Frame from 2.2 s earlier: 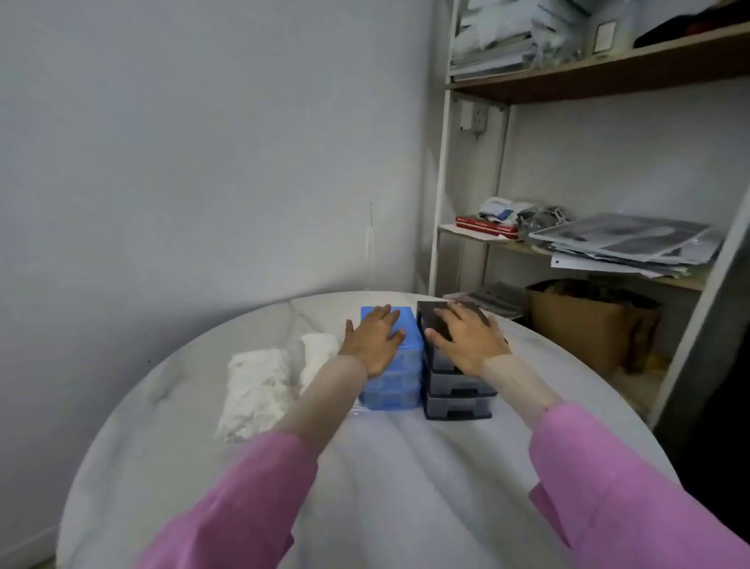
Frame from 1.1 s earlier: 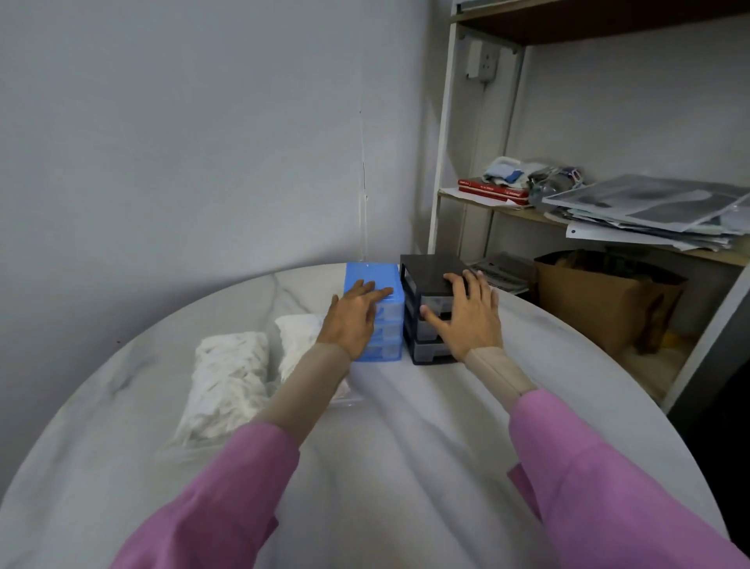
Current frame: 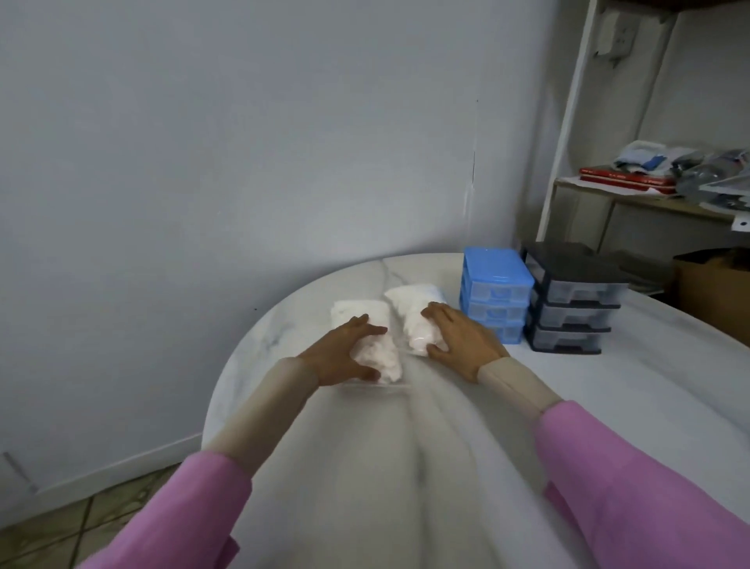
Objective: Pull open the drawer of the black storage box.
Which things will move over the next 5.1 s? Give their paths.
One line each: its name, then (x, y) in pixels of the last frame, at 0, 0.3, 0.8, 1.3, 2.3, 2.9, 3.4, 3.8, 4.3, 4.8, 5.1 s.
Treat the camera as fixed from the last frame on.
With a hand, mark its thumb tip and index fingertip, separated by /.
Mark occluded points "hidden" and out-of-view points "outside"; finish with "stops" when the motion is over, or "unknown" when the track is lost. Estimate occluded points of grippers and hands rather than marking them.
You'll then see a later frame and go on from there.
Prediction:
plastic bag of white squares: (367, 340) (360, 315) (350, 311) stops
plastic bag of white squares: (420, 317) (418, 309) (424, 315) (438, 330) (449, 326) stops
clear plastic drawer: (579, 291) (579, 291) (579, 291) (579, 291) (599, 292) (610, 319) (734, 376) outside (747, 405) stops
left hand: (378, 375)/(385, 324) (370, 337)/(378, 301) (382, 336)/(400, 309) (405, 364)/(426, 330) (552, 289)/(573, 259) (546, 284)/(573, 254) (582, 293)/(611, 247) (580, 291)/(595, 257) (552, 291)/(581, 263) (546, 295)/(580, 263) (551, 298)/(583, 261)
right hand: (422, 341)/(419, 304) (427, 350)/(418, 298) (453, 341)/(433, 312) (474, 368)/(454, 354) (596, 297)/(595, 293) (632, 323)/(629, 330) outside outside (660, 418)/(660, 408) (593, 322)/(589, 317) (584, 301)/(580, 311)

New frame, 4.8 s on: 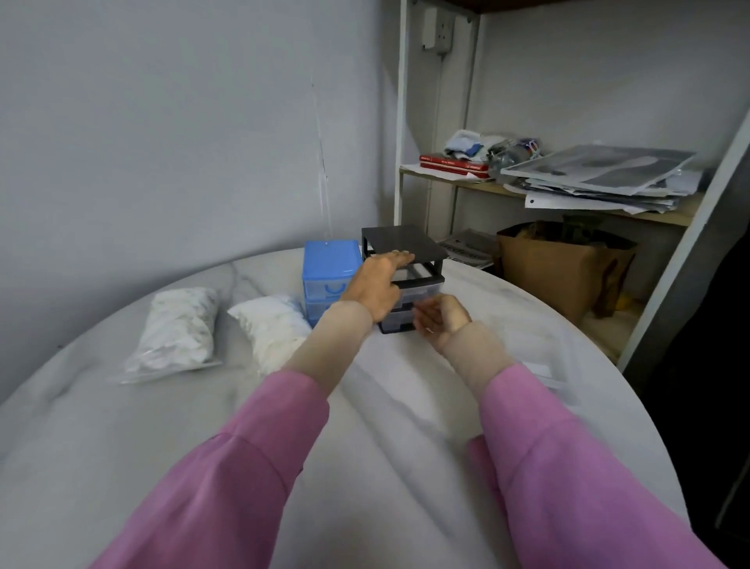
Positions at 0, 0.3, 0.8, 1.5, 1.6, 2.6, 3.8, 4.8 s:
clear plastic drawer: (414, 294) (409, 296) (421, 322) (481, 345) (480, 345) (478, 336) stops
clear plastic drawer: (400, 319) (400, 319) (400, 319) (400, 319) (400, 319) (405, 310) (410, 339) (401, 360)
left hand: (378, 285)/(406, 249) (383, 287)/(408, 247) (380, 281)/(406, 242) (397, 320)/(409, 305) (402, 327)/(412, 317) (409, 320)/(414, 310) (394, 345)/(408, 336) (305, 320)/(277, 300)
right hand: (423, 304)/(417, 301) (414, 285)/(410, 296) (438, 323)/(438, 329) (479, 362)/(475, 359) (480, 368)/(480, 361) (452, 275)/(419, 236) (449, 279)/(415, 236) (369, 302)/(341, 262)

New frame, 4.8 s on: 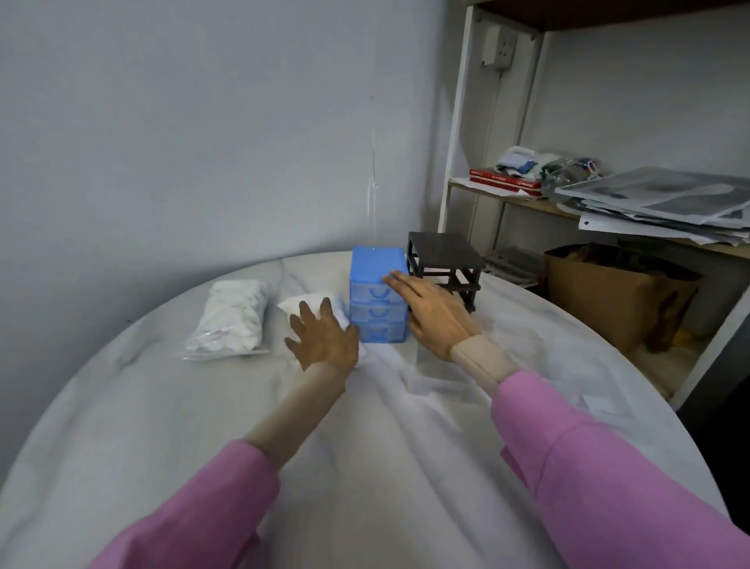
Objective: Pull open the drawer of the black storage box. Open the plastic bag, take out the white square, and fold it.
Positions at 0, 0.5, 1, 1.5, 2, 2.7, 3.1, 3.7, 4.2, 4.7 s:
plastic bag of white squares: (316, 319) (318, 318) (305, 332) (301, 359) (300, 360) stops
left hand: (348, 321)/(323, 299) (343, 318)/(322, 290) (321, 330)/(295, 306) (316, 353)/(289, 339) (326, 403)/(324, 399) (326, 403)/(322, 413) (330, 408)/(321, 422) (330, 404)/(314, 424) (309, 386)/(297, 407) (325, 395)/(318, 353)
right hand: (411, 310)/(387, 268) (399, 314)/(373, 276) (330, 369)/(351, 356) (333, 404)/(336, 411) (343, 403)/(348, 399) (332, 402)/(325, 429) (340, 406)/(343, 441) (341, 403)/(353, 439) (351, 401)/(358, 439) (369, 384)/(356, 398)

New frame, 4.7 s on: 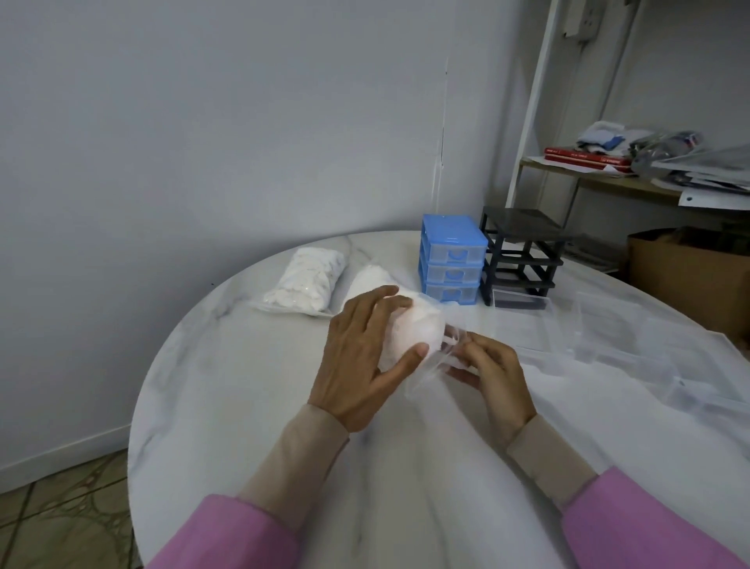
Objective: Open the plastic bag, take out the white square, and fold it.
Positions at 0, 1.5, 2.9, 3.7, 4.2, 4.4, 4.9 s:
plastic bag of white squares: (393, 317) (336, 348) (322, 340) (314, 340) (320, 339) (310, 337) (310, 337)
bunch of white cotton squares: hidden (418, 361) (437, 367) (456, 398) (455, 406) (455, 412) (455, 412)
white cotton square: hidden hidden hidden hidden (475, 361) (476, 352) (480, 341)
left hand: (424, 340)/(412, 305) (437, 398)/(409, 288) (395, 369)/(397, 320) (357, 358)/(387, 316) (372, 376)/(398, 330) (366, 367)/(391, 315) (433, 329)/(438, 310)
right hand: (455, 342)/(440, 356) (432, 371)/(418, 339) (445, 360)/(425, 345) (461, 373)/(448, 357) (463, 363)/(463, 362) (467, 347)/(470, 345) (474, 337)/(495, 324)

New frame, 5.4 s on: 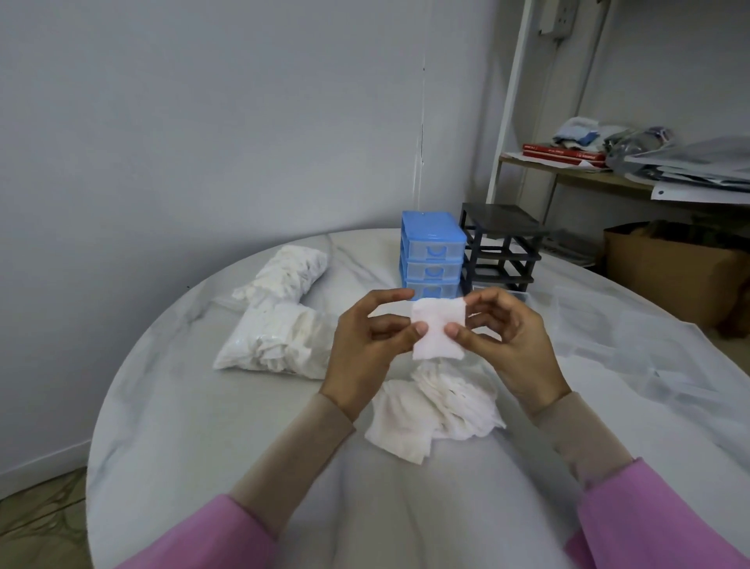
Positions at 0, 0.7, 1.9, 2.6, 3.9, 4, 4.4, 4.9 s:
white cotton square: (438, 328) (432, 323) (434, 328) (426, 328) (400, 324) stops
white cotton square: hidden hidden hidden hidden hidden hidden (464, 376) (474, 336)
left hand: (423, 326)/(418, 296) (419, 313)/(431, 309) (411, 332)/(429, 293) (413, 324)/(417, 289) (393, 325)/(411, 310) stops
right hand: (445, 331)/(459, 309) (457, 309)/(462, 309) (438, 327)/(429, 306) (422, 342)/(418, 307) (451, 391)/(445, 357) (451, 396)/(447, 370) (453, 355)/(460, 350) (480, 307)/(485, 308)

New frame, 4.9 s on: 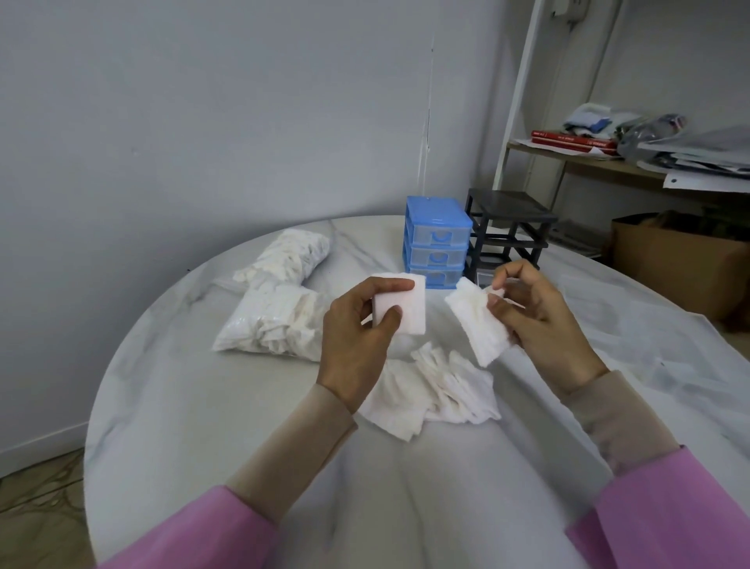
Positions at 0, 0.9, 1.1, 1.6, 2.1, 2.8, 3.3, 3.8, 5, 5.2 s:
white cotton square: (400, 304) (404, 306) (404, 299) (391, 300) (395, 318) (421, 348) (428, 340) (393, 310) (406, 309) (407, 306)
white cotton square: (479, 320) (457, 313) (462, 305) (458, 304) (483, 289) (473, 350) (481, 347) (494, 272) (438, 320) (442, 315)
white cotton square: hidden hidden (436, 320) (425, 315) (428, 311) (431, 362) (429, 334) (427, 306) hidden hidden
left hand: (395, 310)/(413, 287) (429, 309)/(427, 299) (427, 306)/(424, 294) (418, 296)/(414, 301) (417, 302)/(414, 305) (442, 322)/(456, 341) (463, 346)/(470, 346) (412, 303)/(421, 314) (420, 301)/(430, 320) (421, 307)/(438, 307)
right hand: (486, 292)/(492, 292) (444, 320)/(450, 293) (445, 317)/(455, 281) (462, 298)/(470, 286) (487, 280)/(491, 273) (449, 344)/(472, 327) (457, 327)/(480, 318) (507, 271)/(507, 249) (427, 321)/(432, 299) (434, 320)/(444, 286)

